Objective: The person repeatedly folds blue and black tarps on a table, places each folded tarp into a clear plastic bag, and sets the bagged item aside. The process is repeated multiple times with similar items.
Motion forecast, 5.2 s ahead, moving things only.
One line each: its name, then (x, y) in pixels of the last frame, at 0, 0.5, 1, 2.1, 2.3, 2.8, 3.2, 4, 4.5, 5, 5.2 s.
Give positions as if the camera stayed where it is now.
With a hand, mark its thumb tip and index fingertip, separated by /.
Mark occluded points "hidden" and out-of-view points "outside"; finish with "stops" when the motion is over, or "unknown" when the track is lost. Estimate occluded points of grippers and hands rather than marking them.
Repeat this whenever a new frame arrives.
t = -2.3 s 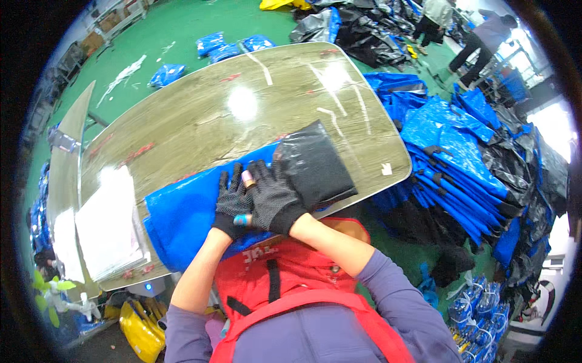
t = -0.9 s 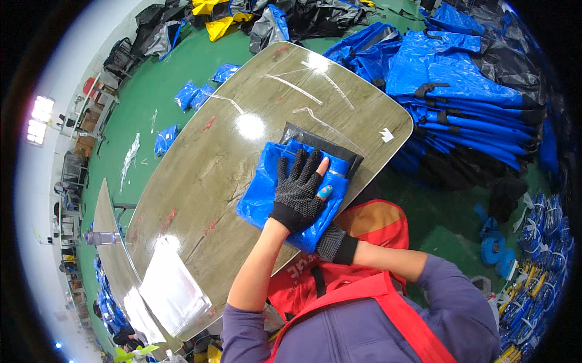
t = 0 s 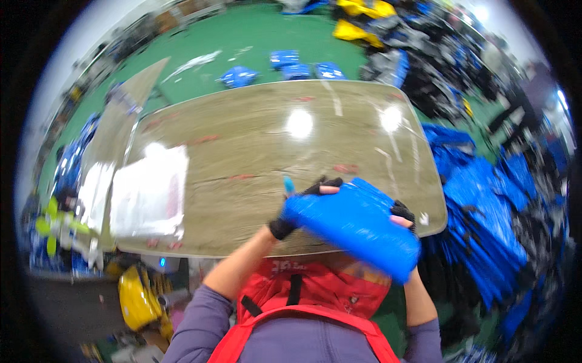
blue and black tarp: (355, 225) (338, 200) (336, 214) (281, 257) (278, 264) (283, 263) (275, 265) (301, 273) (298, 275) (303, 274) (308, 272)
clear plastic bag: hidden (147, 200) (173, 190) (251, 183) (254, 184) (261, 183) (271, 180) (307, 192) (301, 209) (309, 207) (305, 216)
left hand: (323, 211)/(334, 182) (179, 179)/(176, 179) (193, 182)/(192, 185) (262, 211)/(261, 208) (258, 230)/(257, 226) (277, 232)/(277, 219) (231, 224)/(215, 208) (268, 274)/(268, 263) (257, 279)/(255, 270) (268, 272)/(271, 261) (272, 276)/(273, 269)
right hand: (378, 233)/(384, 217) (370, 205)/(364, 202) (369, 214)/(363, 204) (335, 234)/(334, 226) (316, 211)/(313, 214) (317, 218)/(321, 226) (318, 259)/(320, 254) (329, 276)/(329, 268) (327, 290)/(331, 275) (338, 285)/(337, 275) (343, 276)/(344, 273)

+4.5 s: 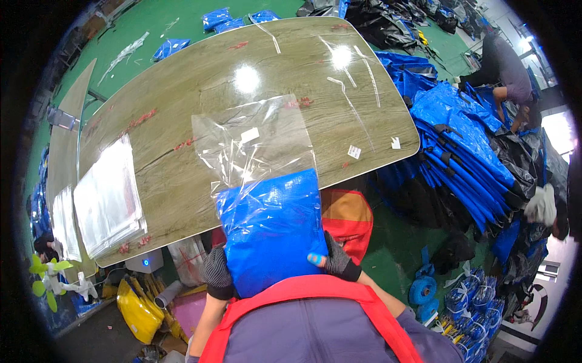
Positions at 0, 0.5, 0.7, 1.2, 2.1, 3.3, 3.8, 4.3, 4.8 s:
blue and black tarp: (273, 231) (278, 228) (283, 225) (281, 235) (281, 234) (275, 236) (269, 232) (277, 232) (283, 238)
clear plastic bag: (257, 159) (264, 154) (264, 165) (276, 167) (266, 189) (268, 197) (267, 201) (272, 197) (279, 204)
left hand: (233, 248)/(228, 238) (240, 237)/(241, 224) (247, 240)/(246, 231) (253, 274)/(248, 249) (239, 245)/(239, 232) (239, 243)/(238, 225) (241, 275)/(234, 246) (248, 260)/(240, 240) (253, 276)/(247, 247)
right hand: (308, 240)/(308, 222) (318, 232)/(315, 221) (321, 220)/(322, 217) (320, 267)/(313, 247) (313, 228)/(313, 211) (309, 205)/(302, 200) (314, 254)/(310, 234) (314, 251)/(314, 235) (315, 266)/(316, 253)

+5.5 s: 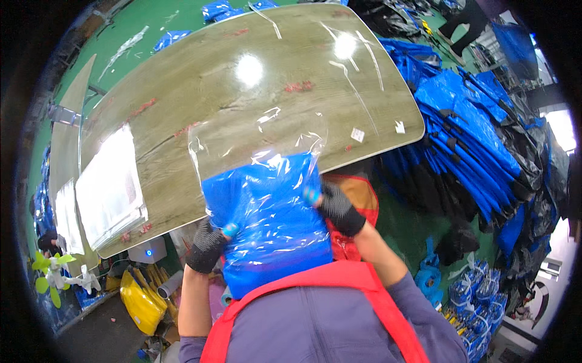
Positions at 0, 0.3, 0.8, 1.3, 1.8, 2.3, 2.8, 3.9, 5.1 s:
blue and black tarp: (270, 223) (273, 219) (282, 219) (279, 222) (267, 176) (272, 218) (274, 214) (256, 205) (275, 185)
clear plastic bag: (266, 195) (265, 198) (276, 200) (276, 210) (272, 198) (275, 232) (277, 225) (259, 217) (277, 202)
left hand: (231, 219)/(232, 206) (217, 230)/(219, 233) (238, 221)/(234, 209) (246, 248)/(243, 221) (199, 181)/(173, 149) (242, 192)/(233, 172) (256, 208)/(259, 195) (193, 189)/(195, 184) (209, 147)/(228, 132)
right hand: (315, 198)/(305, 196) (319, 193)/(309, 186) (314, 194)/(304, 182) (323, 226)/(314, 205) (313, 143)/(317, 90) (292, 198)/(301, 141) (270, 186)/(282, 150) (297, 152)/(299, 147) (294, 95)/(279, 75)

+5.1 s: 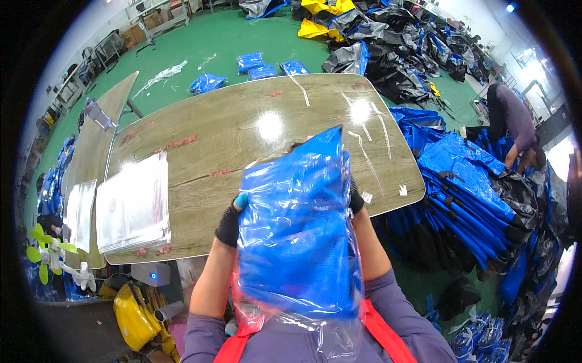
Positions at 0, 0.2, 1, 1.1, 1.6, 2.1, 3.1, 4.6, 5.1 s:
blue and black tarp: (296, 231) (287, 212) (276, 133) (269, 133) (279, 243) (280, 244) (277, 241) (252, 86) hidden
clear plastic bag: (296, 245) (288, 210) (278, 124) (268, 126) (278, 232) (279, 233) (277, 236) (251, 87) hidden
blue and black tarp: (473, 168) (473, 168) (473, 168) (473, 168) (473, 168) (473, 168) (473, 168) (501, 179) (327, 177)
left hand: (245, 191)/(260, 182) (251, 197)/(231, 170) (180, 124)/(181, 110) (168, 123)/(180, 114) (228, 172)/(237, 180) (234, 186)/(237, 176) (213, 176)/(223, 178) (210, 133)/(220, 129) (216, 129)/(221, 128)
right hand: (320, 159)/(310, 142) (314, 191)/(324, 158) (357, 98)/(358, 87) (364, 94)/(362, 84) (313, 153)/(318, 147) (247, 174)/(248, 167) (347, 117)/(347, 115) (472, 159)/(471, 156) (313, 277)/(304, 265)

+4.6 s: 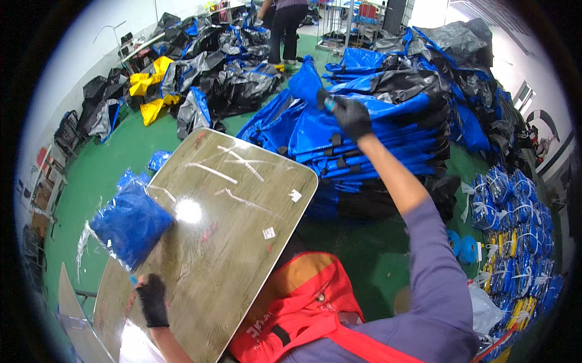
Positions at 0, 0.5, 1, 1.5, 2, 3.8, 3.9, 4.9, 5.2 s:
blue and black tarp: (373, 95) (226, 253) (196, 275) (190, 282) (193, 278) (200, 261) (199, 260) (216, 268) (205, 265)
left hand: (137, 286)/(141, 276) (138, 279)/(141, 272) (135, 319)/(131, 318) (225, 290)/(206, 268) (249, 313)/(224, 302) (187, 295)/(168, 279) (198, 296)/(181, 278) (164, 335)/(162, 340) (165, 336)/(150, 343)
right hand: (326, 114)/(325, 110) (281, 331)/(269, 327) (286, 179)/(289, 173) (201, 191)/(194, 153) (194, 201)/(179, 183) (261, 196)/(258, 166) (267, 192)/(265, 157) (271, 216)/(271, 187) (272, 202)/(275, 188)

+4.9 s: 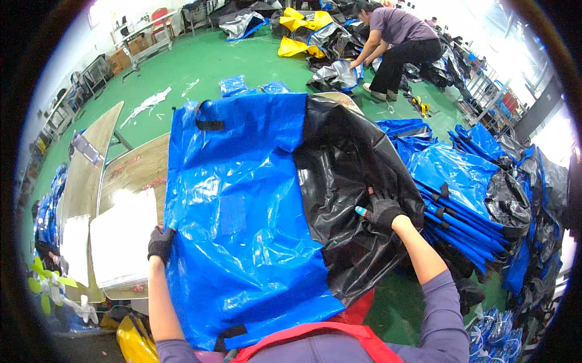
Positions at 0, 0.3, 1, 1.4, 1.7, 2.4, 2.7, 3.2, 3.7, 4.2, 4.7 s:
blue and black tarp: (286, 213) (282, 204) (294, 219) (299, 223) (293, 226) (297, 213) (296, 203) (275, 208) (281, 213) (294, 210) (303, 221)
left hand: (173, 227)/(165, 229) (173, 229)/(151, 223) (245, 187)/(252, 180) (240, 198)/(234, 171) (221, 190)/(212, 168) (298, 203)/(306, 176) (341, 216)/(355, 197) (167, 285)/(171, 263) (173, 251)/(166, 258) (214, 213)/(206, 204) (310, 242)/(325, 228)
right hand: (359, 209)/(373, 186) (371, 199)/(377, 190) (337, 198)/(319, 191) (335, 174)/(332, 151) (340, 184)/(341, 160) (375, 263)/(370, 237) (363, 216)/(364, 211) (344, 190)/(347, 190) (359, 204)/(364, 202) (357, 207)/(370, 169) (366, 243)/(365, 226)

